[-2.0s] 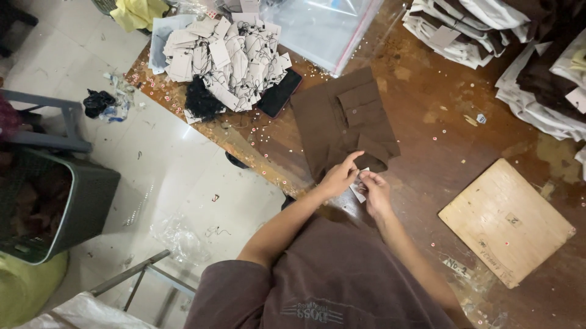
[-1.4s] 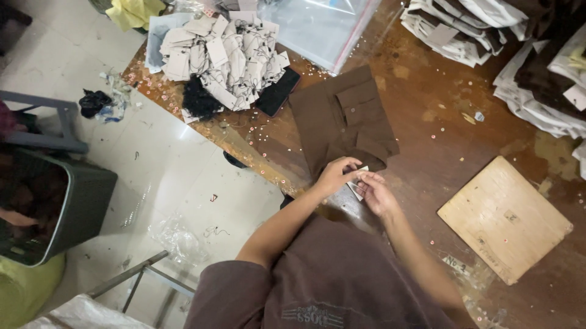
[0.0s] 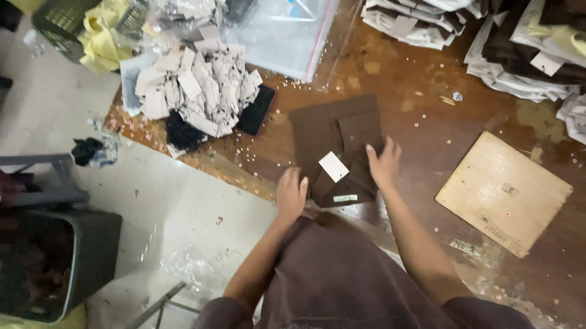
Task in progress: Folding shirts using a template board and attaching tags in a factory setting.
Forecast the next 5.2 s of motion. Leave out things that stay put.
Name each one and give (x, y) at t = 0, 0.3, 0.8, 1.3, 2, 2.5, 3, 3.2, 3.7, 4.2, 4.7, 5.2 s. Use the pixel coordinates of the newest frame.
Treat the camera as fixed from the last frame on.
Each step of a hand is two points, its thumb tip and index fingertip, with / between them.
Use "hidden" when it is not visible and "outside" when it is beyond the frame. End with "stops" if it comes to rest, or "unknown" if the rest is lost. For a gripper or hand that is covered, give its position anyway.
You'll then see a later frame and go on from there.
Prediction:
brown shirt: (336, 149) (339, 150) (518, 137) outside outside hidden hidden hidden hidden hidden hidden hidden
brown shirt: hidden hidden hidden hidden hidden outside outside outside outside outside outside (423, 285)
white paper hang tag: (333, 166) (331, 170) (492, 153) outside hidden hidden hidden hidden hidden hidden hidden hidden
left hand: (309, 178)/(303, 172) (328, 174)/(306, 169) (483, 158)/(461, 127) outside (422, 159)/(419, 141) (315, 292)/(300, 279) outside outside outside outside outside (423, 328)/(417, 328)
right hand: (368, 147)/(386, 136) (364, 154)/(369, 151) (550, 133)/(564, 132) outside (501, 148)/(506, 141) (311, 273)/(300, 263) outside outside outside outside outside (487, 325)/(483, 315)

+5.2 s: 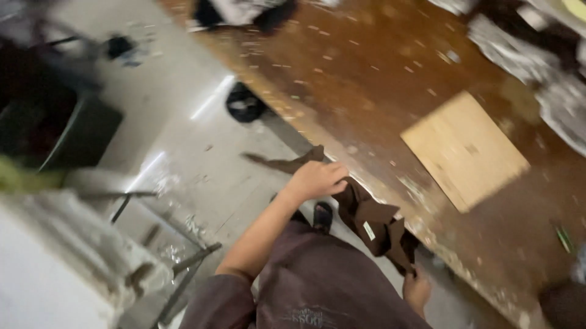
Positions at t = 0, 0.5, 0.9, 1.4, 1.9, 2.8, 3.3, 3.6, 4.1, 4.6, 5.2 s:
brown shirt: (366, 224) (451, 192) (389, 105) (382, 116) (396, 114) (396, 115) (396, 115) (396, 115) (396, 115) (378, 141) (393, 117)
wooden folding board: (464, 151) (464, 151) (464, 151) (464, 151) (464, 151) (381, 117) (348, 103) (312, 71) (308, 62) stops
left hand: (343, 182)/(338, 179) (340, 126)/(326, 128) (285, 90)/(287, 75) (368, 50)/(375, 36) (396, 107)/(407, 94) (331, 44)/(331, 30) (268, 28)/(272, 35) (261, 48)/(262, 43) (246, 83)/(249, 89) (250, 129)/(250, 135) (309, 46)/(310, 36)

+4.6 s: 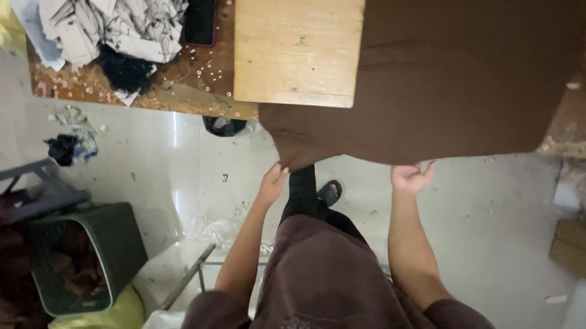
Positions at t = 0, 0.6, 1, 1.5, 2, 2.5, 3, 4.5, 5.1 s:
brown shirt: (430, 78) (442, 40) (432, 30) (444, 13) (446, 19) (442, 9) (431, 19) (423, 34) (420, 49)
left hand: (287, 169)/(288, 171) (299, 32)/(286, 15) (299, 126)/(286, 118) (342, 70)/(329, 78) (330, 70)/(325, 52) outside outside (318, 10)/(318, 3) (308, 56)/(299, 35)
right hand: (436, 163)/(422, 155) (466, 93)/(509, 85) (500, 121)/(526, 116) (361, 116)/(355, 85) (519, 49)/(510, 24) outside outside (400, 56)/(424, 55) outside

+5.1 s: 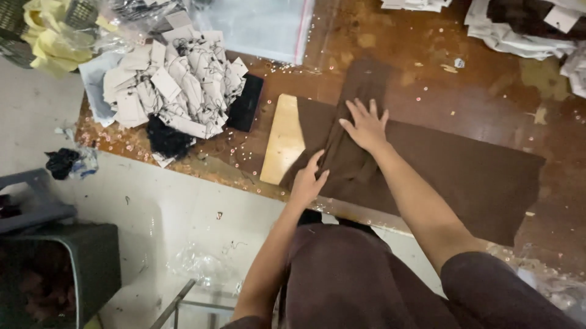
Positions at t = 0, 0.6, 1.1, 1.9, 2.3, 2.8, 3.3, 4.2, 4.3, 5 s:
brown shirt: (412, 169) (422, 179) (432, 178) (399, 173) (395, 181) (374, 172) (329, 165) (338, 164) (339, 168) (347, 161)
wooden folding board: (283, 139) (283, 139) (283, 139) (283, 139) (283, 139) (283, 139) (283, 139) (385, 191) (387, 193) (408, 169)
left hand: (326, 174)/(321, 153) (394, 189)/(385, 174) (481, 237)/(494, 225) (469, 239)/(470, 231) (445, 234)/(446, 238) (434, 231)/(431, 224) (292, 191)/(295, 195) (342, 227)/(343, 224) (343, 224)/(340, 220) (356, 213)/(342, 211)
right hand: (344, 124)/(349, 108) (484, 177)/(489, 159) (551, 212)/(560, 194) (512, 181)/(507, 168) (518, 214)/(506, 199) (445, 174)/(438, 169) (287, 138)/(277, 134) (377, 144)/(367, 143) (374, 155)/(364, 152) (434, 189)/(434, 190)

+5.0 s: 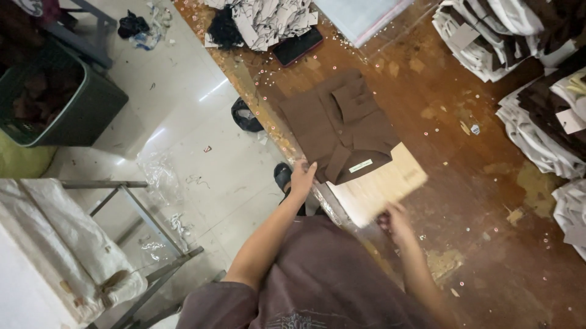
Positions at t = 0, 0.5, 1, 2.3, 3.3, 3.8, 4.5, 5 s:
brown shirt: (337, 126) (324, 111) (323, 99) (323, 73) (316, 61) (316, 61) (336, 65) (333, 84)
wooden folding board: (380, 187) (444, 165) stops
white paper hang tag: hidden hidden hidden outside (296, 24) (324, 38) (372, 135) (361, 147)
left hand: (314, 163)/(305, 161) (285, 120)/(279, 122) (335, 128)/(342, 115) outside outside (319, 23)/(320, 27) (326, 114)/(330, 106) (330, 136)/(331, 129)
right hand: (389, 205)/(387, 208) (439, 189)/(451, 188) (377, 76)/(388, 75) (354, 52)/(363, 53) (315, 29)/(323, 16) (315, 40)/(327, 21) (377, 135)/(376, 137) (342, 145)/(339, 145)

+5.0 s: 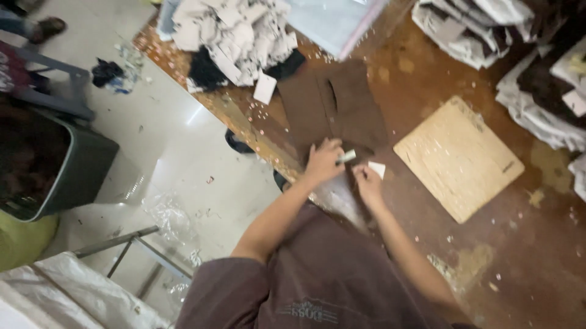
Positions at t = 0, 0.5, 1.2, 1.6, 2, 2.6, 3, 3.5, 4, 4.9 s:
brown shirt: (332, 110) (333, 118) (336, 123) (336, 123) (335, 124) (338, 123) (337, 123) (337, 122) (335, 122) (329, 120)
white paper hang tag: (376, 169) (366, 176) hidden hidden hidden (350, 199) (350, 199) (347, 197) (342, 188) (337, 129)
left hand: (343, 165)/(342, 157) (341, 162)/(344, 161) (336, 131)/(339, 134) (348, 157)/(350, 152) (349, 175)/(355, 170) (347, 170)/(354, 163) (347, 169)/(354, 163) (347, 168)/(353, 163) (350, 167)/(350, 165) (316, 151)/(321, 146)
right hand: (357, 171)/(353, 171) (342, 168)/(340, 167) (351, 187)/(347, 182) (349, 191)/(350, 183) (357, 188)/(356, 186) (354, 175)/(353, 177) (355, 174)/(355, 175) (351, 173)/(350, 173) (348, 171)/(348, 173) (353, 121)/(359, 110)

